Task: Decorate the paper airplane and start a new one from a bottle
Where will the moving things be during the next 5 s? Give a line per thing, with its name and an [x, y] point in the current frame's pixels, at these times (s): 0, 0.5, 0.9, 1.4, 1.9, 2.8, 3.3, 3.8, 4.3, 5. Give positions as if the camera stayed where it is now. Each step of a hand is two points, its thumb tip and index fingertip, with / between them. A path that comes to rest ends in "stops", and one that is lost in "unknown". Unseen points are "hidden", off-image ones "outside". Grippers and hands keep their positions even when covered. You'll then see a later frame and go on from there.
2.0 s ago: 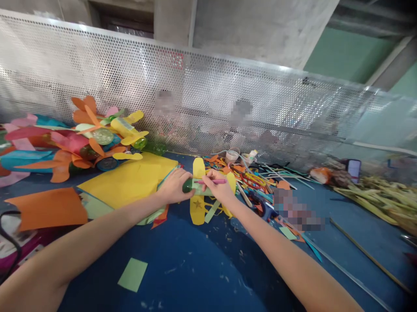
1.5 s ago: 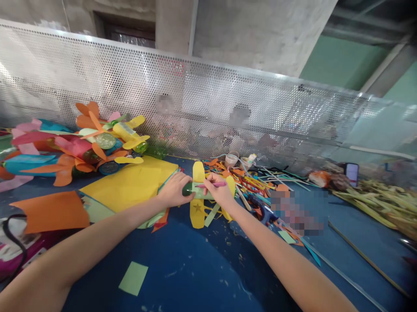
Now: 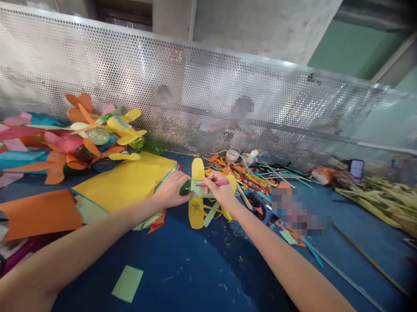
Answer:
right hand: [205, 179]/[210, 185] [206, 178]/[211, 184] [205, 179]/[210, 185] [202, 180]/[208, 186] [202, 180]/[207, 185] [204, 179]/[209, 186] [206, 178]/[211, 184] [206, 178]/[211, 185] [204, 179]/[209, 186] [209, 173]/[215, 178]

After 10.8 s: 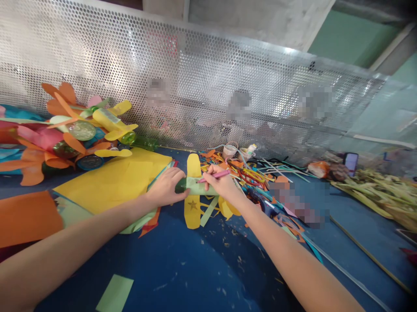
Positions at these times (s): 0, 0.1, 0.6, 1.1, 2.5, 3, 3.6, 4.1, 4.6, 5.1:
right hand: [204, 174]/[210, 178] [203, 175]/[210, 179] [205, 175]/[211, 180] [204, 175]/[210, 179] [206, 173]/[212, 179] [207, 175]/[213, 179] [205, 175]/[212, 179] [213, 163]/[216, 172] [200, 174]/[209, 180] [201, 175]/[208, 179]

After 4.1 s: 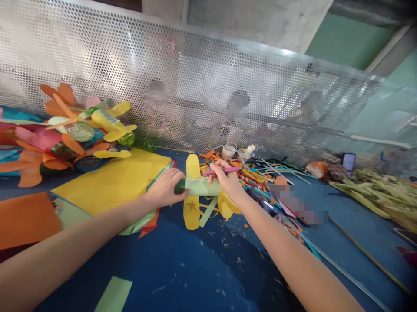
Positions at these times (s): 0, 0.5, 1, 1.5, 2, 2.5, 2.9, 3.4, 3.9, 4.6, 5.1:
pink pen: [220, 172] [216, 178] stops
right hand: [212, 164]/[216, 172] [200, 175]/[208, 180] [200, 175]/[207, 180] [200, 176]/[207, 180] [202, 177]/[209, 181] [202, 176]/[208, 181] [202, 175]/[209, 180] [201, 176]/[208, 181] [203, 175]/[210, 180] stops

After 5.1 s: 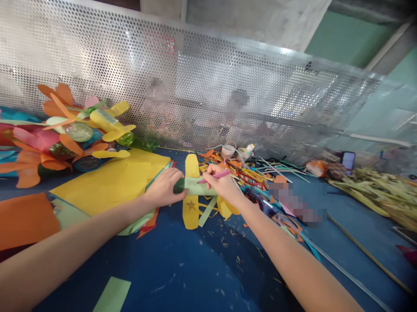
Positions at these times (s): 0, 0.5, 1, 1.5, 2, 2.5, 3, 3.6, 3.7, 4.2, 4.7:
pink pen: [216, 176] [216, 176] [215, 177] [217, 176] [215, 177] [215, 176] [227, 170] [219, 175] stops
right hand: [204, 174]/[210, 180] [202, 172]/[209, 178] [202, 173]/[208, 178] [204, 174]/[211, 179] [200, 174]/[207, 179] [201, 172]/[208, 179] [213, 162]/[218, 174] [205, 170]/[213, 177] stops

